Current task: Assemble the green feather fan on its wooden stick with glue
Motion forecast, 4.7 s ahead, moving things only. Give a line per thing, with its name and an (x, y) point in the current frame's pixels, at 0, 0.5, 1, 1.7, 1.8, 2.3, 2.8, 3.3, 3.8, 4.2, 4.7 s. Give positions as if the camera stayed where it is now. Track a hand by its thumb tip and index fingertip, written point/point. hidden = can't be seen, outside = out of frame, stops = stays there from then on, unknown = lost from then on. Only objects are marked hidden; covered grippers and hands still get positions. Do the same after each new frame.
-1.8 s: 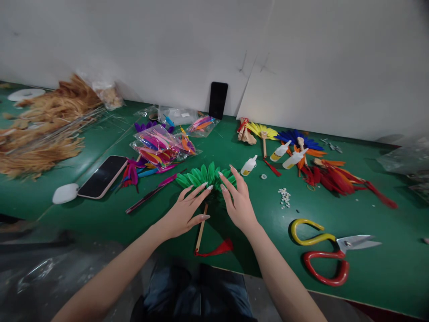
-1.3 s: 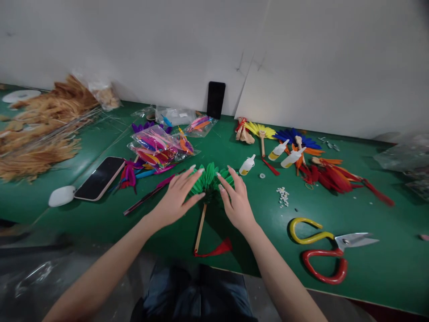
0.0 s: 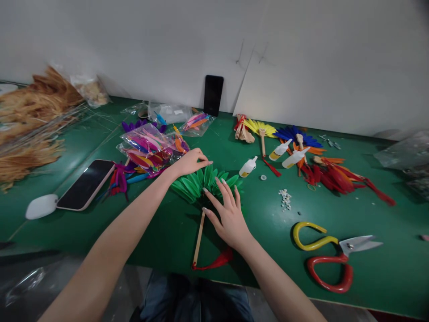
single green feather: hidden hidden hidden hidden hidden hidden (210, 172) (209, 160) (208, 168) stops
left hand: (212, 163)/(209, 167) (210, 164)/(205, 168) (207, 164)/(202, 168) (203, 163)/(200, 168) (203, 164)/(199, 168) (202, 164)/(197, 169) (194, 161)/(196, 160) (213, 173)/(208, 175) stops

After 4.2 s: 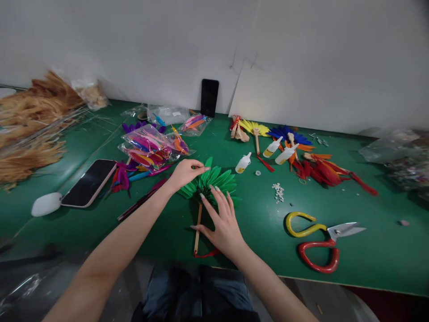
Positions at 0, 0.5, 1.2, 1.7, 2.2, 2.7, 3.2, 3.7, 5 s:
left hand: (210, 169)/(205, 173) (209, 167)/(205, 172) (209, 172)/(204, 175) (203, 170)/(206, 161) (203, 195)/(208, 180) (200, 170)/(203, 162) (209, 161)/(206, 163) (210, 167)/(197, 172) (198, 168)/(188, 177)

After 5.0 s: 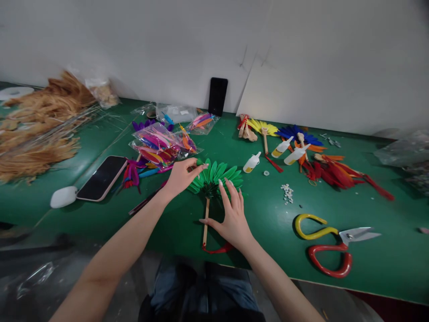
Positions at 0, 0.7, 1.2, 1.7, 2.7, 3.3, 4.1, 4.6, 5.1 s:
left hand: (207, 166)/(197, 174) (208, 167)/(196, 175) (209, 168)/(201, 176) (209, 172)/(210, 172) (210, 175)/(213, 174) (207, 175)/(211, 174) (208, 175)/(212, 174) (209, 173)/(211, 173) (206, 170)/(208, 170)

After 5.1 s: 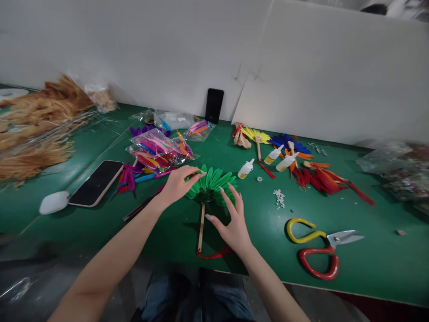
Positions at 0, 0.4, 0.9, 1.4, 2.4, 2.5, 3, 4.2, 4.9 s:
single green feather: (203, 172) (190, 161) (194, 159) (199, 168) hidden hidden hidden hidden hidden
left hand: (202, 176)/(204, 175) (195, 165)/(191, 172) (201, 160)/(197, 163) (205, 169)/(202, 171) (204, 168)/(202, 169) (204, 168)/(202, 169) (201, 159)/(202, 161) (209, 167)/(205, 167) (214, 166)/(209, 168)
right hand: (211, 215)/(221, 190) (215, 221)/(224, 197) (218, 196)/(221, 175) (200, 210)/(215, 179) (197, 215)/(202, 187) stops

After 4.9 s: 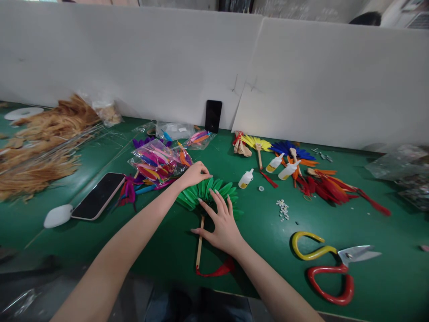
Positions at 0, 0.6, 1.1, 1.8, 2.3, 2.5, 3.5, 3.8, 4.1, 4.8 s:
left hand: (214, 176)/(209, 178) (204, 168)/(204, 173) (209, 177)/(204, 180) (206, 179)/(207, 180) (208, 180)/(207, 179) (208, 180)/(208, 179) (205, 176)/(199, 180) (205, 181)/(199, 181) (206, 181)/(199, 184) (206, 176)/(194, 176)

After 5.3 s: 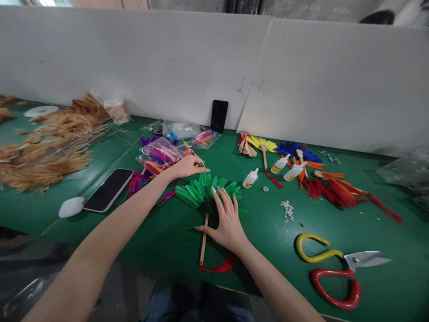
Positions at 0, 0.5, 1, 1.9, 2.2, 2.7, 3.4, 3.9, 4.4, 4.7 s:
left hand: (210, 171)/(197, 173) (211, 178)/(200, 178) (213, 179)/(200, 178) (213, 183)/(201, 182) (210, 176)/(202, 179) (205, 172)/(203, 175) (211, 236)/(215, 201) (213, 246)/(216, 208) (211, 239)/(213, 206) (211, 237)/(212, 206)

